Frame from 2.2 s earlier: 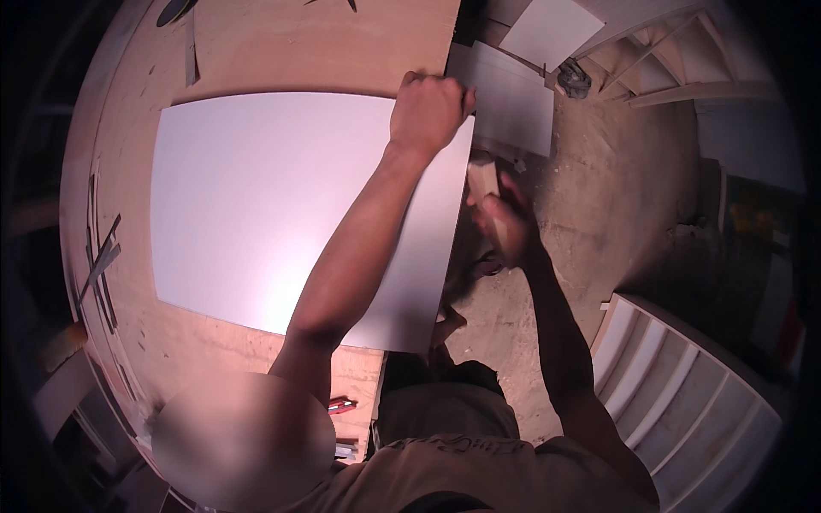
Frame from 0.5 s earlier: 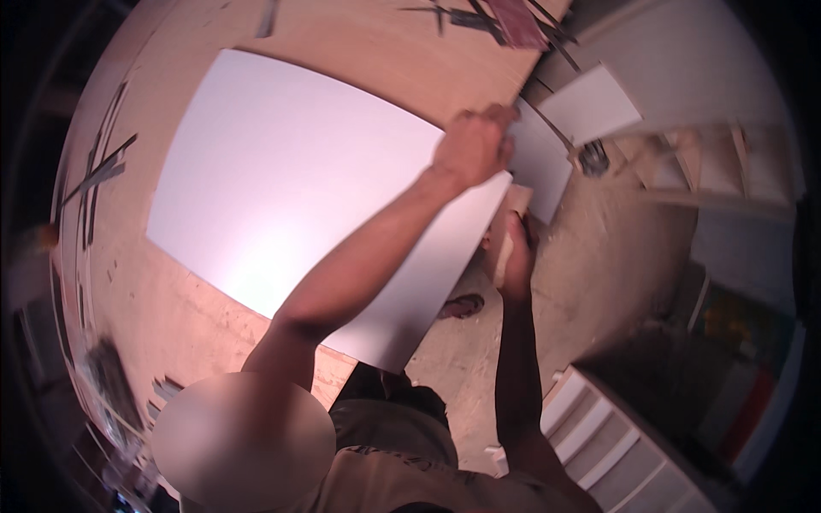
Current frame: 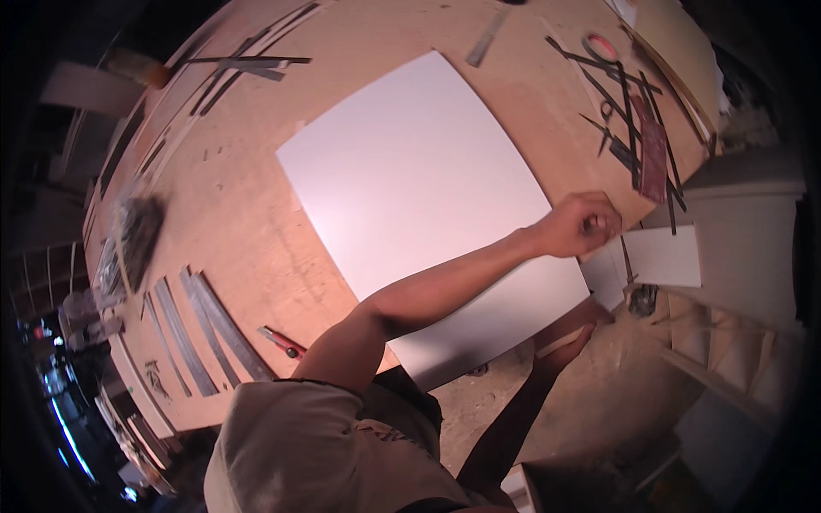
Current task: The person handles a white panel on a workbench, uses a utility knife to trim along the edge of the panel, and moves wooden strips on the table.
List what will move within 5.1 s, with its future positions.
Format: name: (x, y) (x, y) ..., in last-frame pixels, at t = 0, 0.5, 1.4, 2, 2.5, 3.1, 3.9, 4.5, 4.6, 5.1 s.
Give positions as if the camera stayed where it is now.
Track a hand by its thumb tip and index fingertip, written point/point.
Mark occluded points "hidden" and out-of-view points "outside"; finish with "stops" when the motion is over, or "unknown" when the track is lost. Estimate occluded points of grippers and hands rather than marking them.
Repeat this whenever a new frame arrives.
white panel: (423, 212) (432, 217) (516, 183) (417, 245) (416, 236) stops
small white-faced wooden block: (571, 327) (496, 379) (659, 38) (336, 94) (484, 106) (580, 214) stops
edge banding strip with tan back: hidden hidden hidden hidden hidden hidden (251, 308) (315, 169) (395, 164) (586, 155)
dark edge banding strips: hidden hidden (242, 337) (242, 337) (242, 337) (243, 329) (241, 348) (263, 307) (285, 317) (229, 308)
left hand: (596, 230)/(607, 225) (359, 109)/(336, 113) (477, 327)/(456, 289) (495, 325)/(491, 315) (426, 393)/(433, 391) (268, 362)/(276, 367) (288, 380)/(284, 378) (279, 387)/(275, 382) (277, 394)/(274, 388) (252, 365)/(254, 362)
right hand: (584, 328)/(572, 305) (527, 363)/(506, 338) outside/(610, 3) (300, 79)/(318, 98) (454, 88)/(466, 72) (466, 239)/(472, 207) (306, 332)/(312, 333) (437, 164)/(449, 153) (545, 176)/(534, 164) (645, 297)/(643, 273)

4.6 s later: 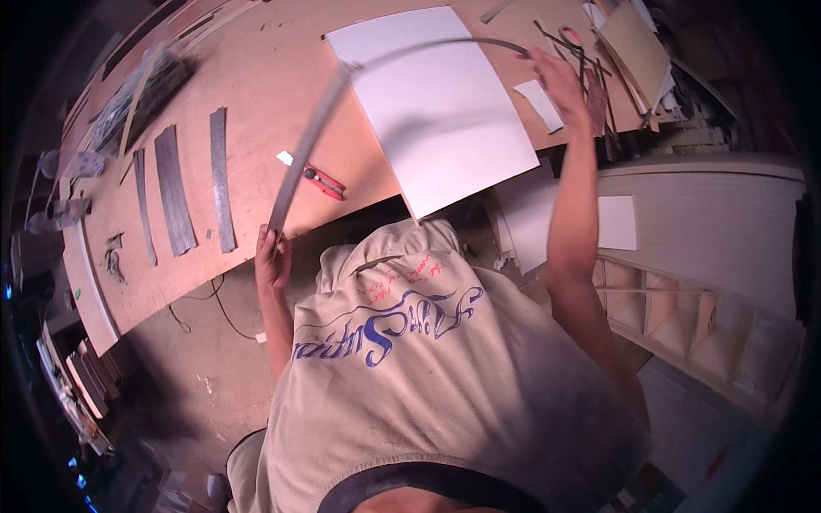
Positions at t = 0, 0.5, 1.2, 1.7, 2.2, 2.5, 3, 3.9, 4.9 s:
edge banding strip with tan back: (449, 40) (550, 60) (426, 74) (430, 161) (481, 205) (476, 201) (466, 198) stops
dark edge banding strips: (305, 151) (237, 156) (253, 157) (263, 169) stops
left hand: (272, 233)/(269, 229) (243, 217)/(245, 215) (256, 216)/(241, 229) (333, 164)/(314, 152) (425, 226)/(412, 230) (416, 218)/(408, 219) (407, 217)/(404, 215) (404, 219)/(400, 218) (433, 207)/(431, 204)
right hand: (531, 55)/(523, 59) (589, 139)/(586, 132) (498, 143)/(496, 139) (504, 168)/(497, 167) (534, 180)/(532, 176) (528, 184)/(526, 180) (519, 178)/(518, 175) stops

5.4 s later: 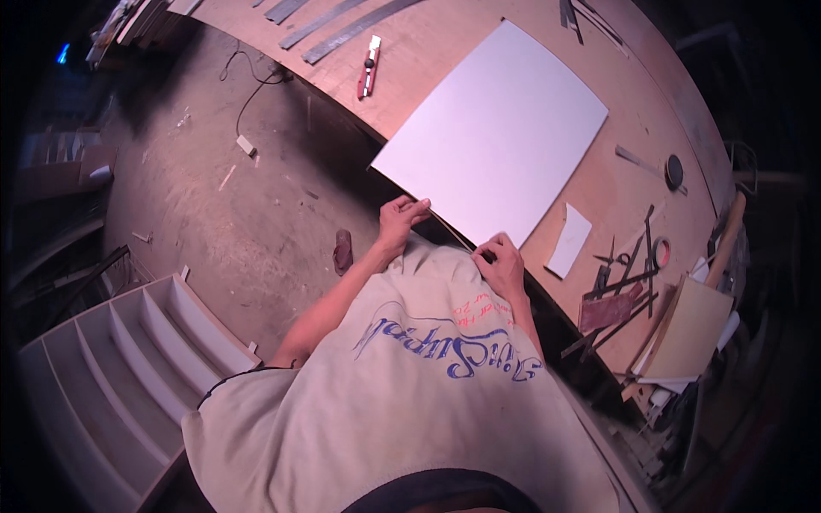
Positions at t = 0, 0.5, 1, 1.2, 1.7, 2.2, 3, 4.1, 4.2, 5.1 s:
small white-faced wooden block: (568, 241) (568, 241) (568, 241) (568, 241) (568, 241) (568, 241) (568, 241) (457, 282) (454, 276) (474, 264)
left hand: (426, 200)/(426, 203) (428, 205)/(427, 208) (488, 255)/(487, 250) (491, 253)/(489, 247) (423, 195)/(427, 196) (393, 165)/(398, 161) (380, 183)/(375, 177) (473, 194)/(513, 184) stops
right hand: (478, 255)/(482, 253) (477, 251)/(484, 249) (534, 261)/(534, 258) (522, 258)/(524, 256) (526, 199)/(527, 191) (382, 157)/(379, 149) (456, 149)/(461, 134) (479, 305)/(478, 284) (479, 299)/(478, 281) (490, 273)/(486, 270)

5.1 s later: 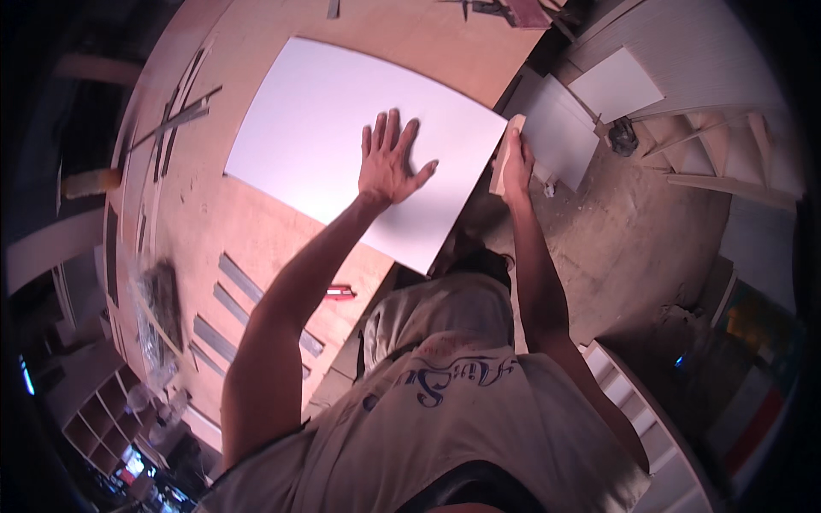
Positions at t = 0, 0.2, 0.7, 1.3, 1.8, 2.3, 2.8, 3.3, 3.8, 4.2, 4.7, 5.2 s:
white panel: (359, 144) (359, 144) (359, 144) (359, 144) (359, 144) (359, 144) (357, 142) (359, 139) (360, 140) (332, 136) (253, 33) outside
small white-faced wooden block: (505, 154) (496, 187) (443, 266) (503, 163) (446, 260) (534, 198) (477, 41) (486, 47) stops
right hand: (511, 135)/(505, 136) (498, 163)/(492, 163) (438, 279)/(444, 251) (504, 144)/(496, 145) (442, 267)/(444, 244) (530, 175)/(536, 167) (467, 50)/(476, 23) (429, 107)/(414, 70) (411, 87)/(411, 94) (397, 84)/(394, 96) (367, 6)/(344, 21) outside

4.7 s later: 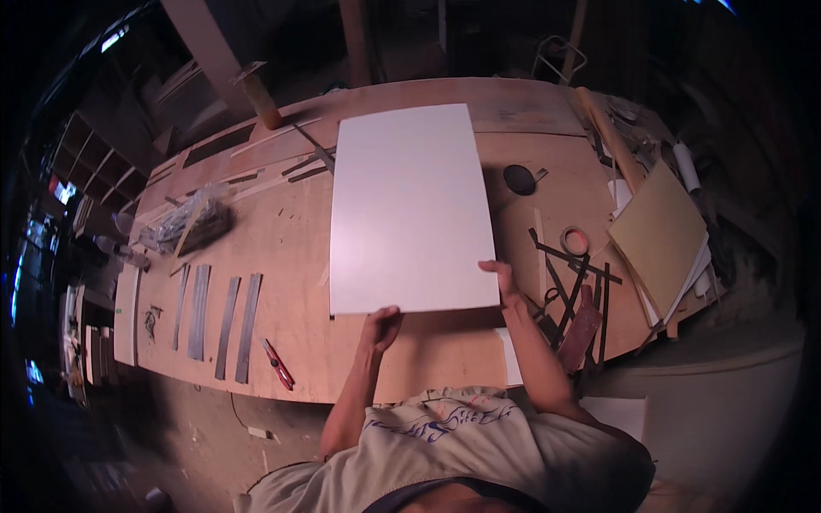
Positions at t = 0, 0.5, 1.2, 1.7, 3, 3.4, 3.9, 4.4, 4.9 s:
white panel: (410, 205) (449, 133) (480, 138) (490, 144) (469, 155) stops
edge banding strip with tan back: hidden (449, 198) (486, 190) hidden hidden hidden hidden hidden hidden
yellowish panel: (661, 237) (661, 237) (661, 237) (661, 237) (692, 228) (604, 240) (416, 321) (397, 335) (395, 336)
left hand: (392, 307)/(391, 306) (427, 187)/(421, 190) (463, 182)/(462, 183) (460, 166)/(472, 188) (376, 360)/(367, 340) (420, 273)/(444, 268) (351, 336)/(356, 339) (342, 357)/(344, 346) (249, 370)/(241, 369)
right hand: (481, 264)/(464, 253) (517, 201)/(531, 182) (580, 256)/(586, 233) (619, 305)/(615, 298) (669, 255)/(671, 249) (571, 353)/(583, 318) (439, 409)/(443, 382) (415, 404)/(417, 387) (413, 411)/(410, 422)

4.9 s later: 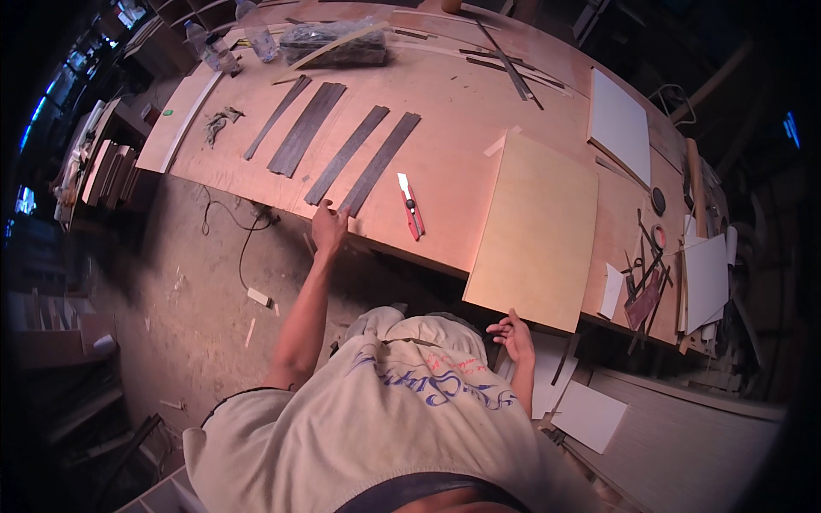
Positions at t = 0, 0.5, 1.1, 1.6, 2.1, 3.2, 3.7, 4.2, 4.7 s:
dark edge banding strips: (380, 163) (373, 150) (465, 186) (587, 282) (604, 313) (602, 275) (600, 282) (611, 298) (613, 300)
edge banding strip with tan back: hidden hidden hidden hidden hidden (574, 290) (524, 325) (533, 337) (523, 353)
left hand: (348, 208)/(332, 205) (355, 194)/(340, 190) (429, 267)/(422, 259) (559, 315)/(559, 306) (594, 343)/(588, 339) (545, 328)/(550, 308) (516, 306)/(514, 308) (532, 315)/(527, 313) (498, 365)/(502, 356)
right hand: (513, 310)/(502, 321) (462, 319)/(463, 333) (494, 308)/(485, 306) (567, 319)/(554, 324) (596, 337)/(594, 340) (610, 287)/(614, 278) (610, 284)/(609, 280) (620, 291)/(627, 282) (561, 336)/(556, 334)

